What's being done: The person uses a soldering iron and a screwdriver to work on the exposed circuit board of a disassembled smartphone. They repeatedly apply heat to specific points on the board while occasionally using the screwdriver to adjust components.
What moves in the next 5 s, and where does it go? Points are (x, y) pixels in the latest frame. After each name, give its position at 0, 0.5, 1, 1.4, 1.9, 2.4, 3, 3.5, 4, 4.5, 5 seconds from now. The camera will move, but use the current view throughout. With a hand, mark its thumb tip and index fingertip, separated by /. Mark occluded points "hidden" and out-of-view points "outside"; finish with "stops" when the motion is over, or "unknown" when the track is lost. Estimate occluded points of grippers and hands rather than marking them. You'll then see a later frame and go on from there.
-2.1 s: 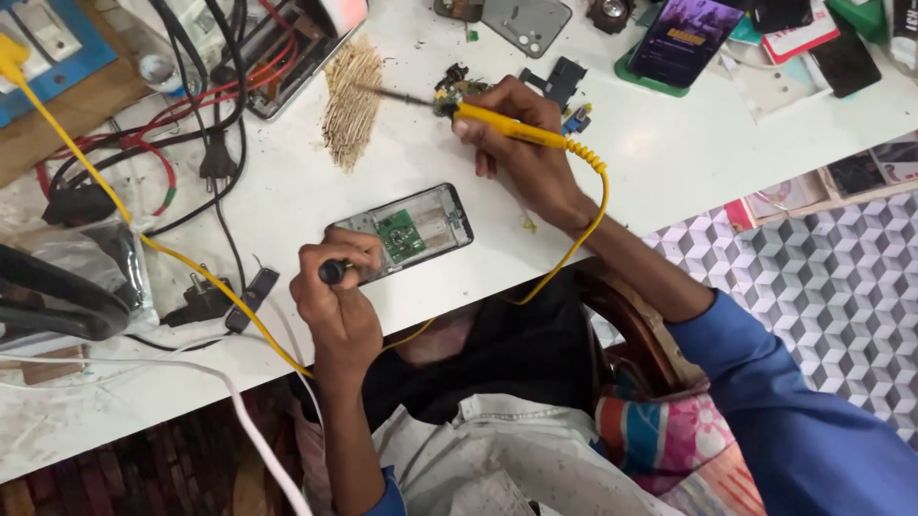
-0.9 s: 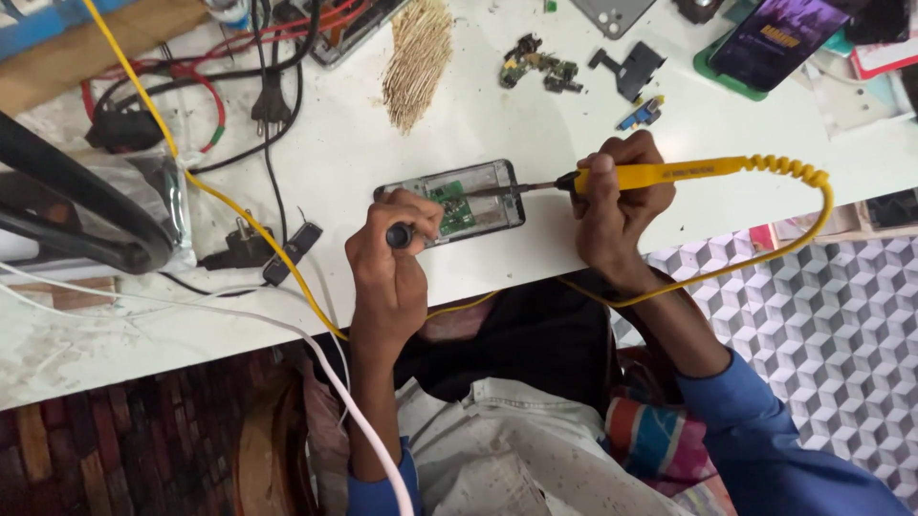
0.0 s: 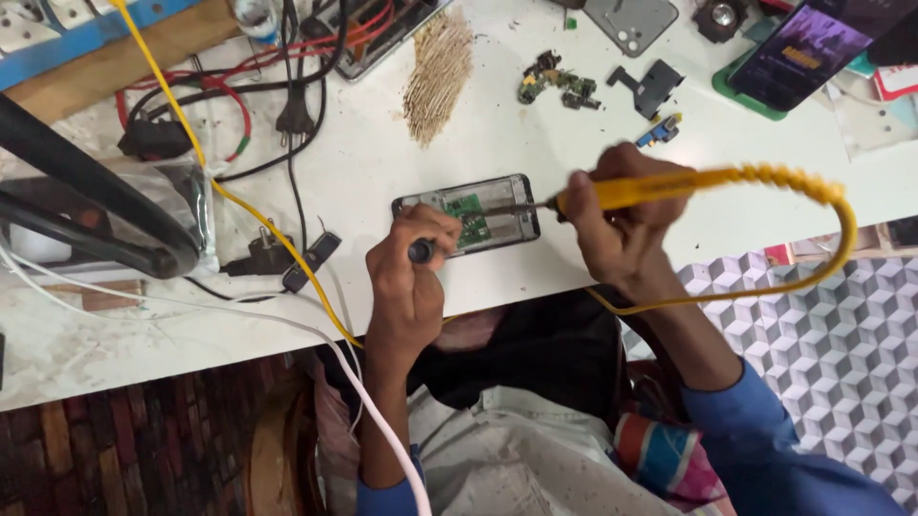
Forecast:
yellow soldering iron: (605, 195) (555, 190) (613, 180) (590, 102) (570, 117) (570, 119) (658, 136) (651, 197) (639, 187) (608, 195) (561, 186)
left hand: (424, 255)/(437, 234) (427, 253)/(442, 236) (429, 235)/(440, 239) (417, 248)/(434, 229) (431, 229)/(439, 229) (423, 243)/(435, 234) (427, 225)/(438, 229) (434, 249)/(444, 233) (433, 233)/(441, 235) (428, 231)/(441, 232) (420, 238)/(438, 231)
right hand: (575, 170)/(594, 198) (502, 182)/(537, 191) (567, 153)/(584, 184) (557, 99)/(562, 106) (544, 109)/(553, 112) (538, 110)/(545, 115) (670, 137)/(661, 112) (644, 174)/(632, 185) (632, 167)/(621, 183) (564, 182)/(594, 165) (508, 181)/(529, 196)

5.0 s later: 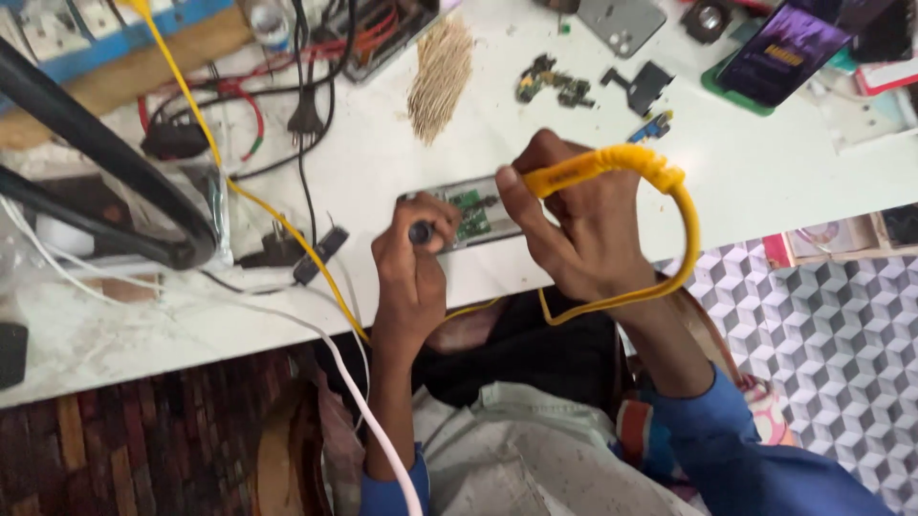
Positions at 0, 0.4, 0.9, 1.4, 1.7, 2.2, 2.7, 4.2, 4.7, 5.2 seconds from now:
yellow soldering iron: (552, 178) (564, 172) (554, 186) (592, 113) (582, 117) (581, 122) (567, 124) (583, 126) (660, 177) (629, 198)
black-handled screwdriver: (422, 232) (418, 231) (408, 228) (426, 232) (435, 237) (424, 248) (403, 240) (418, 228) stops
left hand: (421, 236)/(437, 227) (422, 235)/(436, 224) (419, 213)/(430, 223) (432, 227)/(440, 224) (444, 226)/(447, 231) (436, 252)/(444, 235) (422, 227)/(425, 231) (425, 233)/(433, 225) (425, 223)/(435, 221) (425, 221)/(434, 227)
right hand: (501, 173)/(522, 189) (514, 170)/(540, 187) (510, 193)/(520, 188) (575, 102)/(564, 103) (569, 110)/(566, 112) (558, 109)/(559, 113) (546, 114)/(534, 105) (558, 120)/(545, 117) (677, 145)/(655, 167) (639, 165)/(617, 194)

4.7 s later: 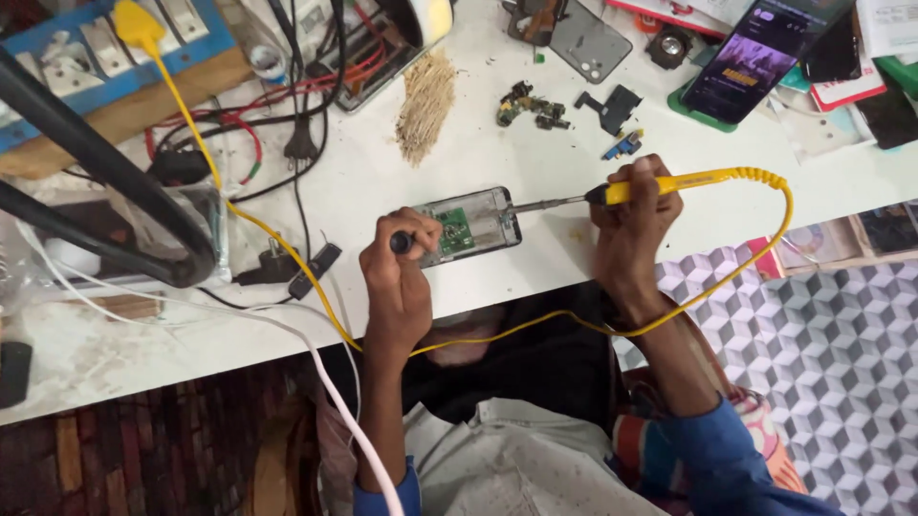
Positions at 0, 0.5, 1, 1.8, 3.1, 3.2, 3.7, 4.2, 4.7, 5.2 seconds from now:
yellow soldering iron: (631, 191) (603, 211) (601, 207) (612, 200) (557, 208) (547, 205) (534, 215) (543, 218) (559, 136) (557, 135)
black-handled screwdriver: (403, 242) (398, 245) (399, 247) (416, 248) (420, 251) (420, 252) (426, 257) (412, 257) stops
left hand: (409, 238)/(418, 236) (407, 234)/(417, 241) (411, 233)/(419, 240) (425, 231)/(431, 241) (427, 241)/(430, 247) (428, 241)/(431, 246) (424, 258)/(426, 254) (421, 264)/(429, 245) (419, 244)/(424, 244) (421, 243)/(427, 243)
right hand: (644, 160)/(626, 182) (610, 180)/(592, 207) (613, 180)/(596, 210) (623, 164)/(606, 198) (520, 192)/(529, 208) (508, 204)/(520, 193) (495, 217)/(522, 215) (503, 228)/(518, 220) (547, 132)/(546, 129) (545, 123)/(551, 130)

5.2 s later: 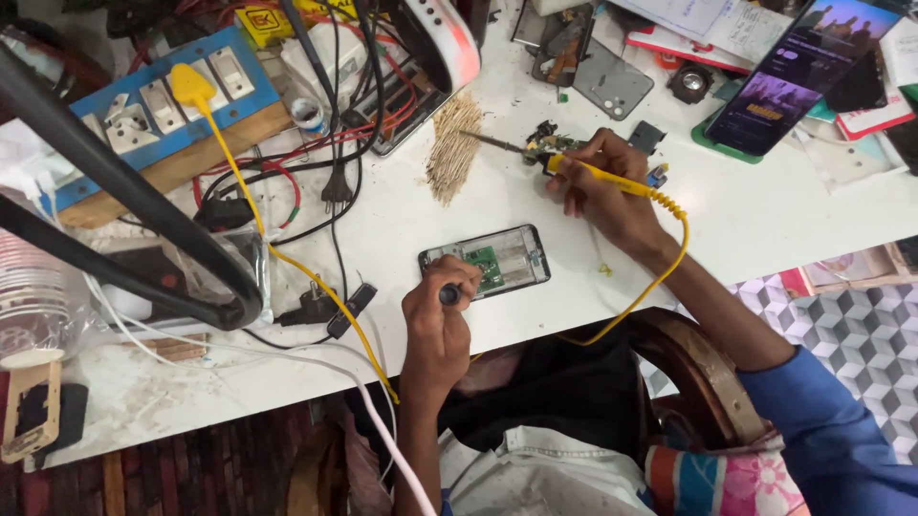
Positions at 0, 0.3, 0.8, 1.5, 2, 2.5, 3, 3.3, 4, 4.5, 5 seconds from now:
yellow soldering iron: (585, 171) (577, 179) (575, 168) (668, 229) (637, 247) (635, 251) (600, 263) (583, 273) (612, 181) (593, 197) (602, 189)
black-handled screwdriver: (450, 294) (445, 293) (445, 287) (443, 293) (446, 300) (448, 302) (455, 297) (461, 292) (452, 289) (459, 299) (467, 309)
left hand: (457, 283)/(464, 283) (457, 282)/(460, 286) (450, 290)/(460, 281) (454, 283)/(461, 283) (457, 287)/(464, 285) (465, 293)/(466, 287) (462, 285)/(470, 286) (467, 287)/(473, 285) (457, 277)/(465, 286) (468, 286)/(471, 292) (468, 303)/(474, 294)
right hand: (573, 159)/(579, 165) (557, 174)/(558, 181) (560, 168)/(562, 165) (687, 203)/(670, 220) (640, 225)/(630, 239) (644, 228)/(634, 243) (560, 241)/(587, 261) (539, 260)/(562, 268) (606, 173)/(598, 174) (572, 191)/(578, 192) (593, 173)/(600, 186)

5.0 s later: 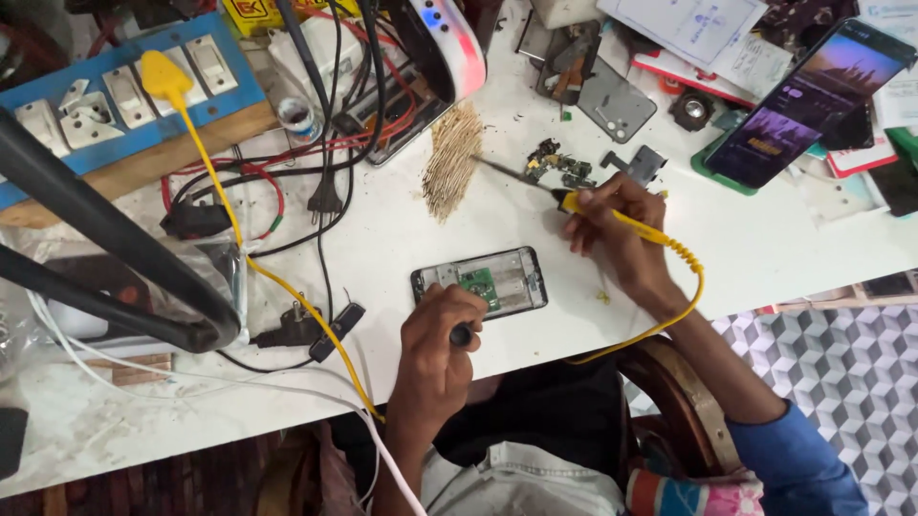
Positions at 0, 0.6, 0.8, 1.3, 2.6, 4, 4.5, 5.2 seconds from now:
yellow soldering iron: (600, 212) (598, 223) (577, 219) (566, 213) (654, 257) (635, 271) (632, 272) (641, 306)
black-handled screwdriver: (460, 335) (467, 341) (469, 339) (456, 329) (444, 326) (445, 334) (443, 331) (449, 326)
right hand: (591, 195)/(597, 208) (588, 200)/(596, 214) (564, 215)/(565, 216) (547, 204)/(550, 212) (660, 243)/(644, 244) (643, 250)/(636, 265) (637, 250)/(635, 269) (622, 281)/(640, 298)

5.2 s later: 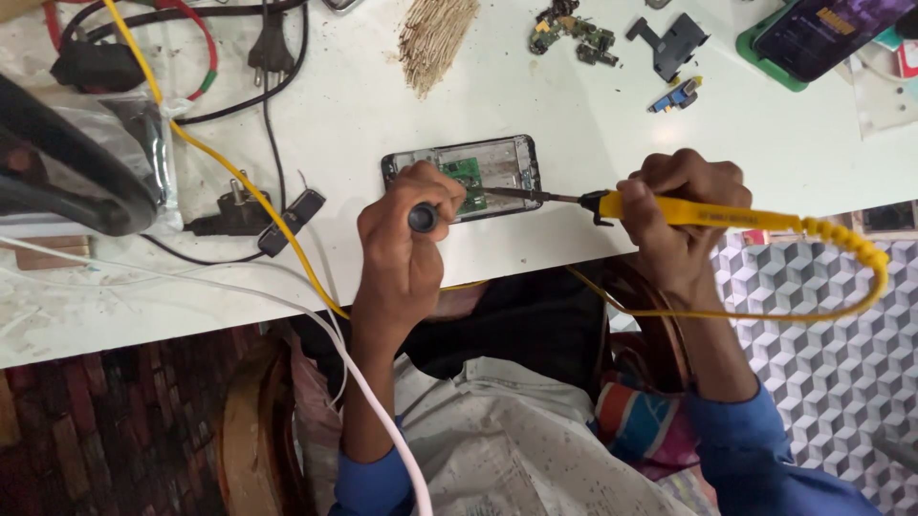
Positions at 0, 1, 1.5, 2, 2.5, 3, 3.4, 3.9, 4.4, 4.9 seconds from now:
yellow soldering iron: (648, 209) (619, 163) (633, 180) (638, 89) (600, 84) (592, 97) (637, 100) (632, 157) (626, 164) (542, 159)
black-handled screwdriver: (423, 218) (442, 210) (437, 209) (431, 209) (432, 219) (430, 219) (413, 209) (405, 213) (408, 220) (399, 224)
left hand: (435, 204)/(441, 208) (452, 197)/(456, 202) (454, 190)/(457, 196) (435, 204)/(446, 199) (446, 200)/(442, 210) (446, 199)/(444, 206) (421, 206)/(434, 204) (423, 198)/(428, 204) (427, 212)/(430, 206) (418, 200)/(424, 207)
right hand: (632, 179)/(648, 201) (582, 138)/(614, 191) (604, 158)/(603, 184) (627, 64)/(614, 82) (587, 64)/(589, 85) (579, 73)/(579, 90) (619, 102)/(632, 71) (643, 139)/(622, 148) (633, 135)/(615, 151) (500, 181)/(527, 161)

